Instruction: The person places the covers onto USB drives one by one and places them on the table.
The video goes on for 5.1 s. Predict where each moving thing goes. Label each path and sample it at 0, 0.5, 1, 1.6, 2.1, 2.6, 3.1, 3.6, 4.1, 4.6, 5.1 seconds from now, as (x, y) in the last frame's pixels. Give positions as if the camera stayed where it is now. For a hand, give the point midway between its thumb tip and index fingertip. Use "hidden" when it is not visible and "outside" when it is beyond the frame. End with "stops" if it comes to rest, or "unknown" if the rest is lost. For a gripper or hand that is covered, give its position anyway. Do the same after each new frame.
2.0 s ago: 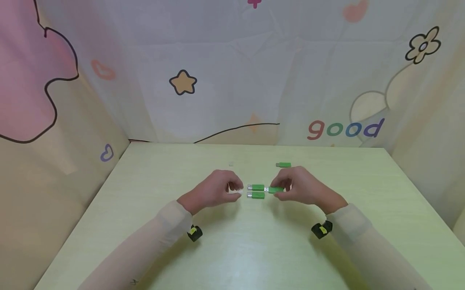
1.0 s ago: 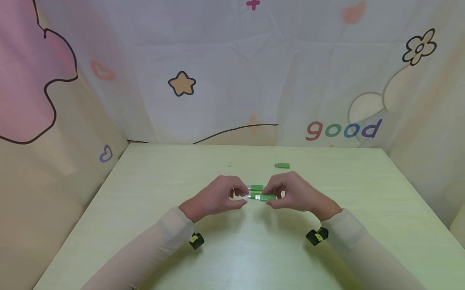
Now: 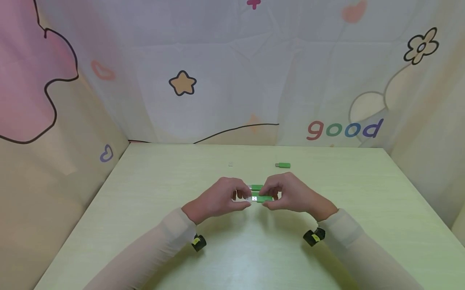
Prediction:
green USB drive: (262, 199) (261, 199) (261, 199) (260, 199) (260, 199) (260, 199) (259, 197) (259, 196) (259, 185) (257, 175) (257, 176)
clear plastic USB cap: (248, 199) (249, 199) (250, 199) (251, 199) (251, 199) (250, 199) (250, 197) (250, 196) (250, 185) (249, 176) (250, 176)
left hand: (250, 198) (250, 199) (252, 199) (252, 199) (252, 199) (252, 199) (252, 197) (252, 195) (252, 184) (251, 175) (251, 175)
right hand: (261, 199) (260, 200) (259, 199) (258, 199) (258, 199) (258, 199) (256, 198) (256, 197) (256, 187) (255, 176) (257, 177)

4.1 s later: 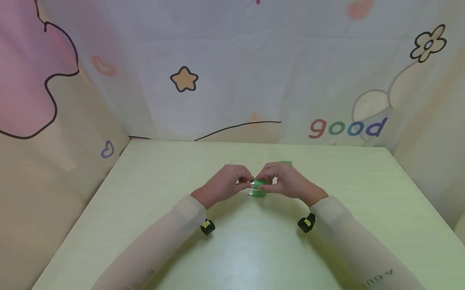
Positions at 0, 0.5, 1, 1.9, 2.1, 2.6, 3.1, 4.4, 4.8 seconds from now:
green USB drive: (260, 183) (259, 173) (259, 174) (258, 177) stops
left hand: (253, 182) (253, 173) (253, 173) (252, 175) (252, 176) (252, 175) (251, 169) (233, 162) (233, 162)
right hand: (257, 185) (257, 174) (258, 175) (259, 177) (259, 176) (261, 176) (263, 168) (281, 162) (281, 164)

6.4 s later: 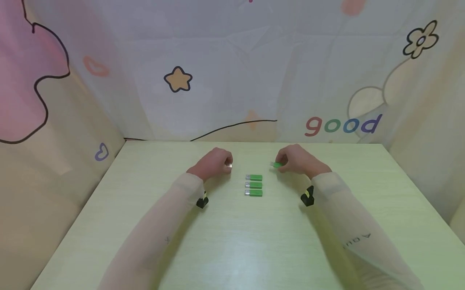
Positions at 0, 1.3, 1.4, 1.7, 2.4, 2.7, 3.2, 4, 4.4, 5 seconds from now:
green USB drive: (278, 165) (270, 183) (270, 185) (269, 186) (263, 194) (262, 195) (260, 196) stops
clear plastic USB cap: (230, 166) (229, 181) (229, 184) (232, 187) (236, 194) (237, 194) (240, 196) (244, 197) stops
left hand: (231, 166) (232, 181) (232, 184) (233, 187) (238, 193) (238, 194) (241, 195) (245, 197) stops
right hand: (276, 167) (268, 183) (268, 185) (267, 186) (262, 194) (260, 195) (259, 196) stops

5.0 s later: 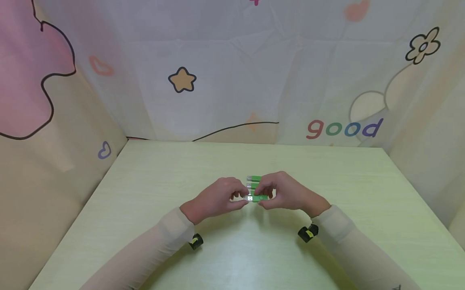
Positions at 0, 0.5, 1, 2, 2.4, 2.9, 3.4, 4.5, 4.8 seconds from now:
green USB drive: (258, 198) (257, 198) (257, 198) (256, 197) (256, 195) (254, 188) (256, 168) stops
clear plastic USB cap: (246, 198) (246, 198) (247, 198) (248, 197) (246, 195) (245, 188) (248, 168) stops
left hand: (247, 198) (247, 198) (247, 198) (248, 197) (247, 196) (247, 188) (249, 169) stops
right hand: (257, 198) (257, 198) (256, 198) (254, 198) (254, 196) (251, 189) (256, 169) stops

